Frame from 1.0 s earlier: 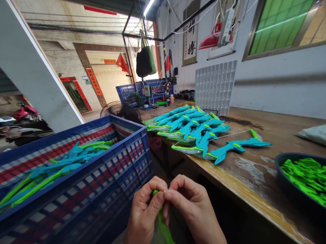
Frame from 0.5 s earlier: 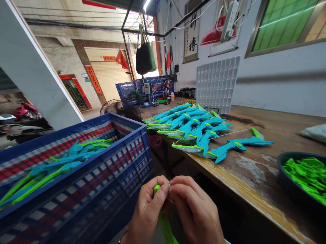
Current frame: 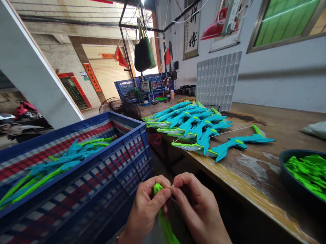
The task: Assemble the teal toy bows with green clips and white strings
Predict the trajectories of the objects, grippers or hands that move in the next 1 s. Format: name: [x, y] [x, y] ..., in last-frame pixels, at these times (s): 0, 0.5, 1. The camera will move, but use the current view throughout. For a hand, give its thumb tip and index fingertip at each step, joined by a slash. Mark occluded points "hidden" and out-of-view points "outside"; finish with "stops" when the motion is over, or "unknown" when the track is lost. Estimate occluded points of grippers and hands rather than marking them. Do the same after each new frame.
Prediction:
white string: [172, 194] [173, 196] [229, 241]
right hand: [175, 187]/[175, 192] [180, 190]/[175, 196] [174, 194]/[169, 189]

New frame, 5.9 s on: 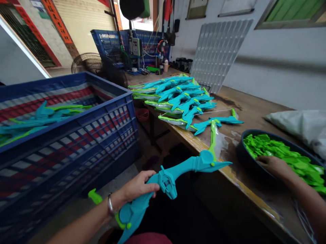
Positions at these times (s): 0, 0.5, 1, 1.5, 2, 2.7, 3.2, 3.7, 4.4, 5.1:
teal toy bow: [166, 182] [168, 174] [170, 166] [174, 160] [176, 172] [174, 175] [181, 179] [160, 163] [154, 157] [171, 164]
green clip: hidden hidden hidden [192, 165] [181, 175] [180, 177] [185, 182] [158, 165] [149, 154] hidden

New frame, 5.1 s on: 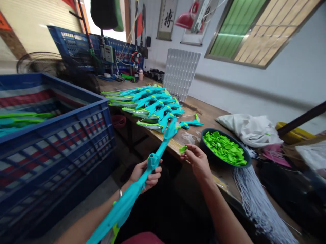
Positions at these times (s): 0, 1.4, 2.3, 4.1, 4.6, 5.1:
teal toy bow: [152, 163] [152, 171] [158, 183] [178, 209] [165, 204] [154, 200]
green clip: hidden hidden [160, 183] [171, 211] [159, 207] [149, 204]
green clip: [183, 150] [159, 170] hidden hidden hidden hidden
left hand: [153, 159]/[162, 162] [154, 166]/[157, 176] [162, 179]/[162, 175] [167, 220]/[167, 213] unknown
right hand: [185, 149]/[185, 146] [161, 174]/[159, 174] [167, 199]/[164, 188] unknown

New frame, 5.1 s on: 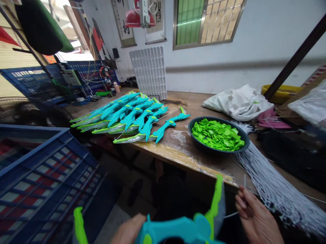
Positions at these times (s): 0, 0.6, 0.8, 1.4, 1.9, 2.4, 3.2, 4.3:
teal toy bow: [153, 232] [59, 210] [83, 213] [86, 218] [89, 197] [92, 209] [98, 240] [108, 222]
green clip: [147, 239] [57, 218] [81, 219] [85, 225] [87, 201] [92, 214] outside [105, 233]
white string: [232, 215] [170, 230] [170, 228] [170, 231] [165, 232] outside [163, 237] [172, 223]
left hand: [142, 239]/[148, 225] [95, 204]/[91, 189] [114, 211]/[111, 201] [116, 214]/[116, 204] [110, 194]/[109, 185] [120, 201]/[125, 185] [158, 231]/[159, 211] [150, 229]/[153, 198]
right hand: [239, 190]/[240, 189] [199, 197]/[195, 196] [197, 195]/[193, 198] [189, 194]/[187, 199] [181, 205]/[182, 207] [152, 234]/[150, 229] [190, 205]/[195, 183] [214, 190]/[210, 184]

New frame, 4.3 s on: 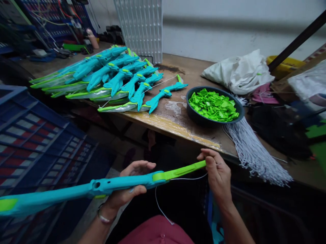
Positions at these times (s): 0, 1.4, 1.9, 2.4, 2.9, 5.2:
teal toy bow: [101, 187] [93, 196] [94, 197] [94, 196] [94, 194] [74, 217]
green clip: [100, 197] [93, 204] [94, 205] [94, 203] [94, 201] hidden
white string: [166, 182] [173, 178] [173, 179] [173, 178] [173, 179] [127, 227]
left hand: [146, 189]/[148, 164] [146, 177]/[147, 176] [147, 178]/[148, 177] [147, 177]/[148, 176] [145, 178]/[148, 177] [24, 236]/[95, 200]
right hand: [207, 155]/[202, 150] [196, 155]/[194, 160] [197, 155]/[195, 159] [197, 155]/[194, 159] [194, 153]/[191, 156] [56, 208]/[60, 226]

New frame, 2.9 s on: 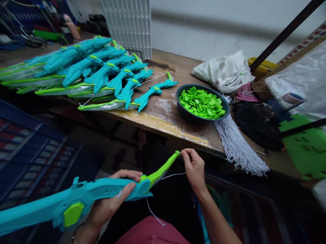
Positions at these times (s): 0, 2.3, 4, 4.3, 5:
teal toy bow: [73, 205] [41, 241] hidden hidden hidden
white string: [164, 178] outside [99, 234] [106, 220] [51, 208]
left hand: [133, 181]/[137, 179] outside/[72, 214] unknown
right hand: [184, 151]/[181, 154] [4, 239]/outside outside [15, 243]/[11, 227] [57, 162]/[49, 175]

